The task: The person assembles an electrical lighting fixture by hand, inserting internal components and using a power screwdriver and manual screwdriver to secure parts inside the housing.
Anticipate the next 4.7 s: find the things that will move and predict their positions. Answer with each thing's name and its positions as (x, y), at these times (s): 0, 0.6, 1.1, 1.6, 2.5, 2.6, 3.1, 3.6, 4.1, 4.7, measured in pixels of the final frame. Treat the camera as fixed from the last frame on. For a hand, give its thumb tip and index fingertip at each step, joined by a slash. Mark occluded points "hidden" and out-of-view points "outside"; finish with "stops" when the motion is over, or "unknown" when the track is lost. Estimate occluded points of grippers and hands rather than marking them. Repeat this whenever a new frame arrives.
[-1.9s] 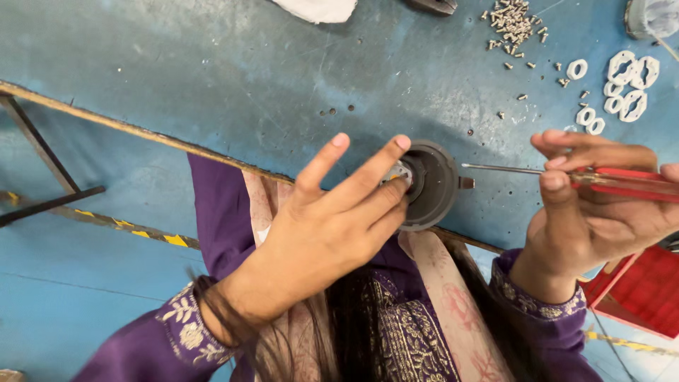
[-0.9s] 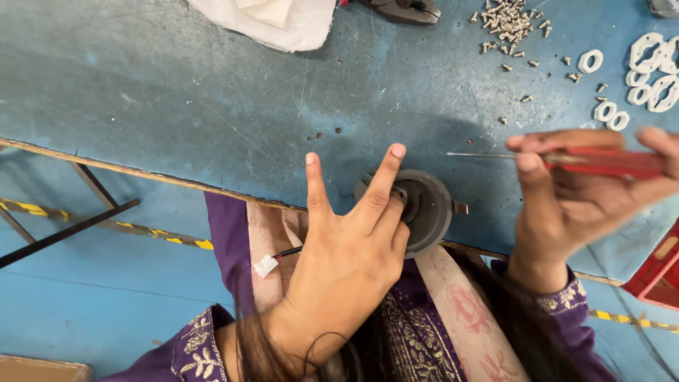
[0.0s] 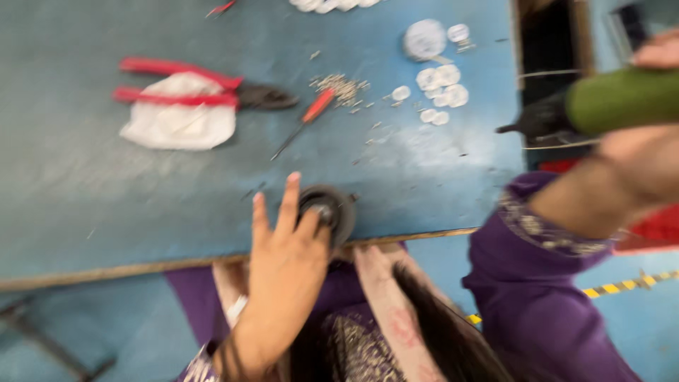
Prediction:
dark gray round light housing: (323, 216) (316, 237) (310, 236) (309, 235) (327, 226) (325, 221) (322, 222) (318, 220) (335, 225) (333, 227)
green electric screwdriver: (621, 103) (460, 223) (393, 206) (379, 204) (493, 165) (494, 164) (495, 164) (454, 203) (428, 215) (398, 220)
left hand: (317, 243)/(320, 223) (336, 265)/(290, 210) (331, 260)/(286, 202) (330, 259)/(285, 202) (296, 255)/(299, 247) (300, 255)/(302, 238) (309, 251)/(306, 243) (302, 248)/(302, 232) (308, 253)/(305, 252) (318, 256)/(313, 256)
right hand: (620, 85)/(671, 30) (524, 263)/(512, 226) (490, 226)/(412, 172) (485, 223)/(389, 176) (522, 206)/(535, 208) (526, 198)/(539, 201) (513, 186)/(527, 186) (455, 227)/(482, 235) (482, 242)/(464, 233) (461, 229)/(409, 207)

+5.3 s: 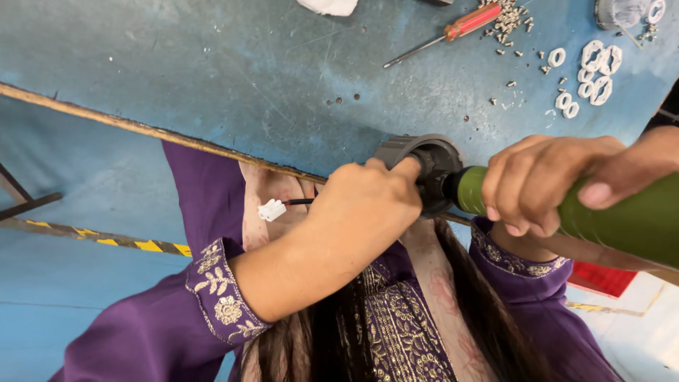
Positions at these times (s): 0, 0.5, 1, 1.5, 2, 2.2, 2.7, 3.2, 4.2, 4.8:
dark gray round light housing: (422, 173) (424, 175) (423, 172) (427, 175) (434, 179) (423, 183) (424, 178) (435, 188) (430, 187) (429, 188)
green electric screwdriver: (573, 204) (538, 190) (534, 231) (654, 222) (612, 204) (603, 204) (598, 207) (580, 212) (587, 167) (562, 189)
left hand: (388, 206)/(386, 200) (395, 200)/(390, 196) (398, 200)/(391, 202) (391, 204)/(402, 187) (397, 200)/(392, 197) (382, 207)/(382, 189) (389, 191)/(385, 190) (428, 231)/(422, 142) (418, 223)/(417, 145) (420, 221)/(419, 143)
right hand: (646, 234)/(589, 208) (593, 199)/(576, 201) (571, 251)/(524, 222) outside (666, 287)/(640, 253) (654, 282)/(632, 252) (658, 281)/(644, 257) outside/(635, 194) outside/(607, 137) outside/(527, 180)

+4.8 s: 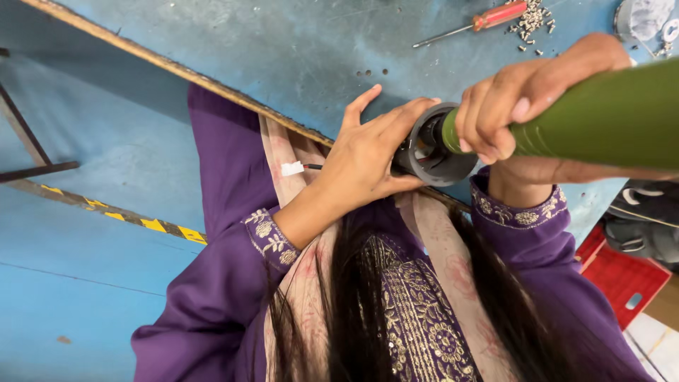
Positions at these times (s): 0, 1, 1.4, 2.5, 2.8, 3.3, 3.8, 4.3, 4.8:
dark gray round light housing: (438, 145) (472, 189) (476, 190) (447, 173) (436, 150) (434, 152) (434, 147) stops
green electric screwdriver: (562, 119) (611, 147) (620, 153) (620, 150) (626, 182) (605, 154) (583, 159) (577, 145) (573, 132)
left hand: (428, 182)/(430, 98) (457, 203)/(478, 158) (461, 208)/(479, 178) (441, 206)/(436, 128) (422, 186)/(424, 111) (418, 187)/(424, 106) (418, 184)/(423, 102) (422, 181)/(424, 100) (421, 179)/(421, 99)

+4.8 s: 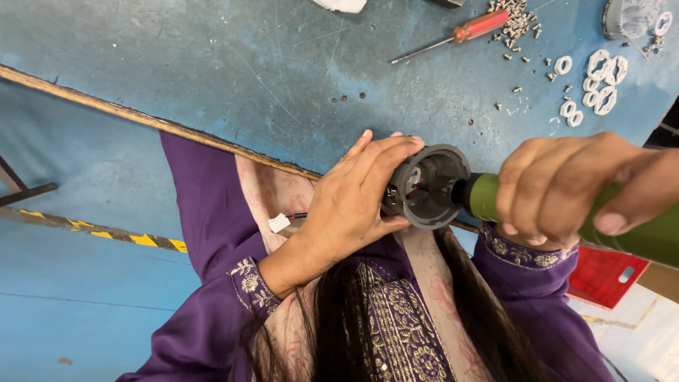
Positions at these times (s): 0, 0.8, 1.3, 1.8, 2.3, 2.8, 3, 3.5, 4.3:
green electric screwdriver: (578, 210) (575, 209) (569, 216) (577, 212) (582, 206) (590, 175) (589, 185) (591, 185) (595, 180)
right hand: (644, 226)/(616, 216) outside/(598, 209) (667, 271)/(617, 208) outside/(641, 205) outside/(616, 191) outside/(626, 148) outside/(614, 163) outside/(591, 161) outside/(577, 152)

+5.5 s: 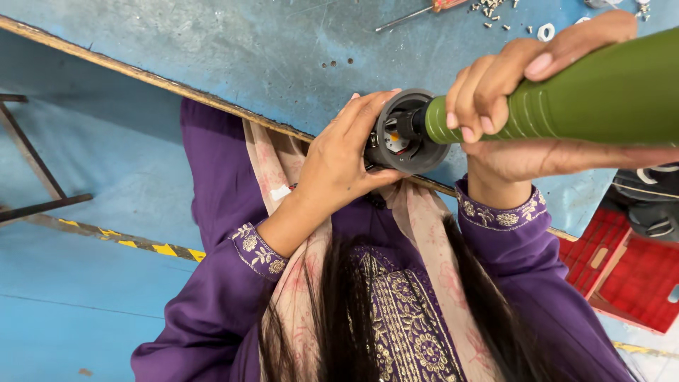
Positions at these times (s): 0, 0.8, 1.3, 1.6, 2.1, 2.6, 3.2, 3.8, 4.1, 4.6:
dark gray round light housing: (410, 133) (407, 132) (404, 129) (408, 140) (408, 140) (408, 140) (408, 140) (409, 151) (408, 138) (404, 136)
green electric screwdriver: (552, 101) (537, 106) (546, 71) (592, 102) outside outside (655, 95) hidden hidden hidden
left hand: (404, 170)/(393, 92) (407, 170)/(392, 92) (401, 168)/(385, 90) (402, 195)/(379, 70) (394, 145)/(396, 146) (381, 62)/(382, 50) (408, 144)/(407, 144) (410, 150)/(415, 137) (426, 133)/(429, 122) (422, 130)/(419, 117)
right hand: outside/(551, 66) (655, 104)/(540, 83) outside/(545, 60) outside/(678, 33) outside outside (673, 126)/outside (372, 176)/(451, 111) (375, 165)/(438, 103) (372, 162)/(433, 101)

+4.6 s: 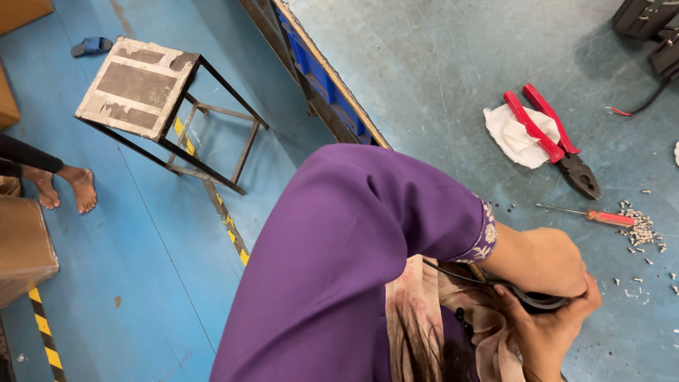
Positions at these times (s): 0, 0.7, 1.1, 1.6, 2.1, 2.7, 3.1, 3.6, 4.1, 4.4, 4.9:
red-handled manual screwdriver: (589, 214) (589, 214) (589, 214) (589, 214) (589, 214) (589, 214) (589, 214) (589, 214) (589, 214) (589, 214) (595, 230)
left hand: (556, 291)/(556, 282) (556, 285)/(558, 281) (523, 284)/(521, 277) (556, 277)/(559, 268) (519, 280)/(527, 279) (555, 223)/(553, 217) (554, 196)/(549, 194) (506, 296)/(527, 283) (502, 278)/(510, 280) (508, 283)/(514, 280) (511, 282)/(527, 279)
right hand: (499, 288)/(580, 275) (499, 289)/(577, 274) (499, 286)/(575, 265) (502, 292)/(590, 266) (498, 290)/(602, 268) (505, 299)/(590, 271) (511, 304)/(592, 279) (496, 302)/(575, 280) (492, 296)/(570, 277) (496, 293)/(570, 271) (610, 251)/(615, 230)

